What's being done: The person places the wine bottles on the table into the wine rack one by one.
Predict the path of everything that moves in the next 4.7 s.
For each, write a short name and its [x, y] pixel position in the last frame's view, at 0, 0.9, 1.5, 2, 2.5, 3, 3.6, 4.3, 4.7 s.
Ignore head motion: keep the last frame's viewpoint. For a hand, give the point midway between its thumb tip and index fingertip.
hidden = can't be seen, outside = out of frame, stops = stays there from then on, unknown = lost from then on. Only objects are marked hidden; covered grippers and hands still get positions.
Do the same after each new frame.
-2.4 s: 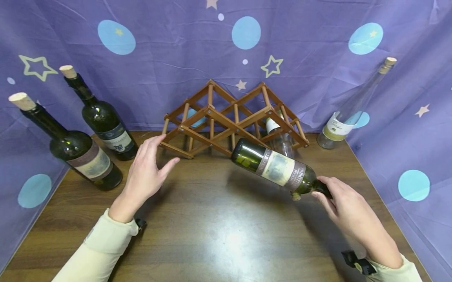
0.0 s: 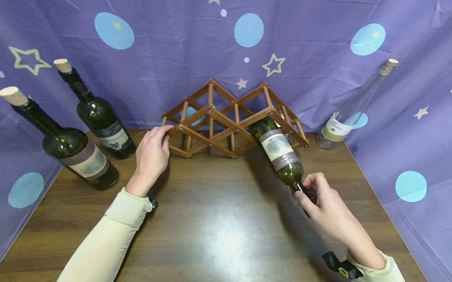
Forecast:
dark green wine bottle with purple and cream label: [281, 155] [270, 143] [267, 134] [265, 130] stops
left hand: [165, 131] [164, 131] [164, 131] [164, 131] [164, 131] [164, 132] [164, 131] [164, 134] [171, 141]
right hand: [296, 190] [272, 170] [267, 158] [266, 153] [265, 150] [268, 149] [291, 140] [325, 125] [340, 121]

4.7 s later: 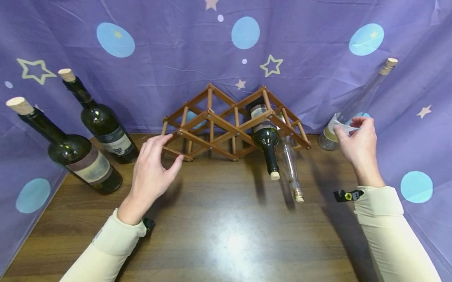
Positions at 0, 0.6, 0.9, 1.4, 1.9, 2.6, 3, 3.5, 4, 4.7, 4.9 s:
clear glass bottle with white and yellow-green label: [351, 114] [351, 114] [351, 114] [351, 113] [350, 113] [348, 115] [344, 116] [327, 116] [303, 126] [280, 139] [276, 142]
left hand: [171, 145] [180, 162] [184, 170] [186, 174] [192, 179] [194, 179] [194, 174] [195, 167] [195, 160] [207, 154] [214, 155]
right hand: [341, 121] [351, 113] [350, 112] [343, 117] [339, 121] [338, 125] [336, 124] [328, 123] [309, 128] [288, 136] [282, 139]

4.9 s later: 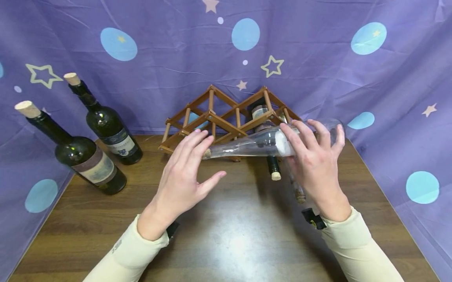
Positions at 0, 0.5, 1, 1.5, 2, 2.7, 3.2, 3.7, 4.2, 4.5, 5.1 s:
clear glass bottle with white and yellow-green label: [274, 142] [259, 152] [249, 158] [243, 158] [234, 156] [216, 161] [215, 172] [216, 175] [216, 178] [218, 177] [224, 172]
left hand: [214, 156] [225, 162] [227, 167] [219, 167] [208, 168] [194, 174] [194, 184] [195, 190] [198, 192] [200, 193] [210, 191]
right hand: [282, 139] [262, 148] [249, 155] [254, 149] [281, 133] [297, 132] [295, 137] stops

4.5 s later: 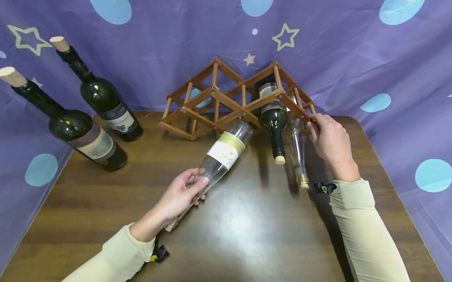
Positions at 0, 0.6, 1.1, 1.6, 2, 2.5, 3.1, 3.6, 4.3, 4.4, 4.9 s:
clear glass bottle with white and yellow-green label: [220, 160] [226, 155] [229, 154] [233, 151] [238, 145] [240, 139] [240, 132] [239, 128] stops
left hand: [201, 175] [211, 174] [216, 173] [222, 173] [231, 170] [235, 165] [237, 153] [239, 148] [237, 144] [238, 143] [230, 141]

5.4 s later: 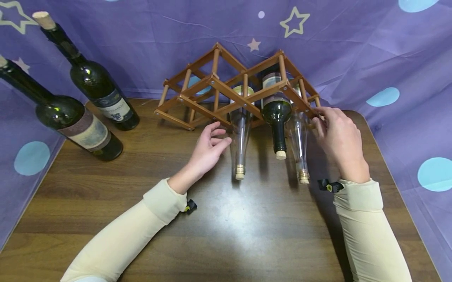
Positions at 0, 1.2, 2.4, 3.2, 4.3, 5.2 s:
dark green wine bottle with mauve label and long cork: [66, 116] [66, 116] [66, 116] [67, 118] [93, 108] [142, 88]
left hand: [220, 131] [179, 132] [65, 122] [61, 117] [91, 110] [142, 91]
right hand: [310, 113] [311, 121] [313, 128] [312, 126] [304, 123] [284, 119]

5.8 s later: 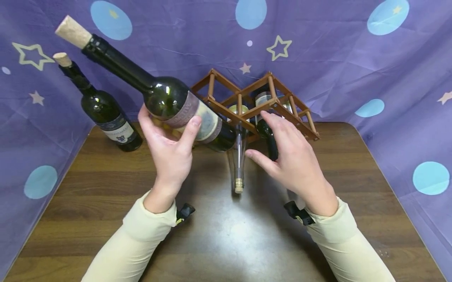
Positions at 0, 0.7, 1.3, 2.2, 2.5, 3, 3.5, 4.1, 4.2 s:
dark green wine bottle with mauve label and long cork: [173, 102] [197, 96] [205, 100] [218, 105] [220, 105] [222, 109] [220, 117] [216, 128] [215, 129]
left hand: [171, 105] [198, 101] [207, 105] [192, 111] [174, 107] [153, 103] [178, 117] [190, 127] [192, 129]
right hand: [250, 134] [234, 127] [243, 123] [259, 115] [262, 115] [267, 115] [266, 117] [264, 121] [265, 120]

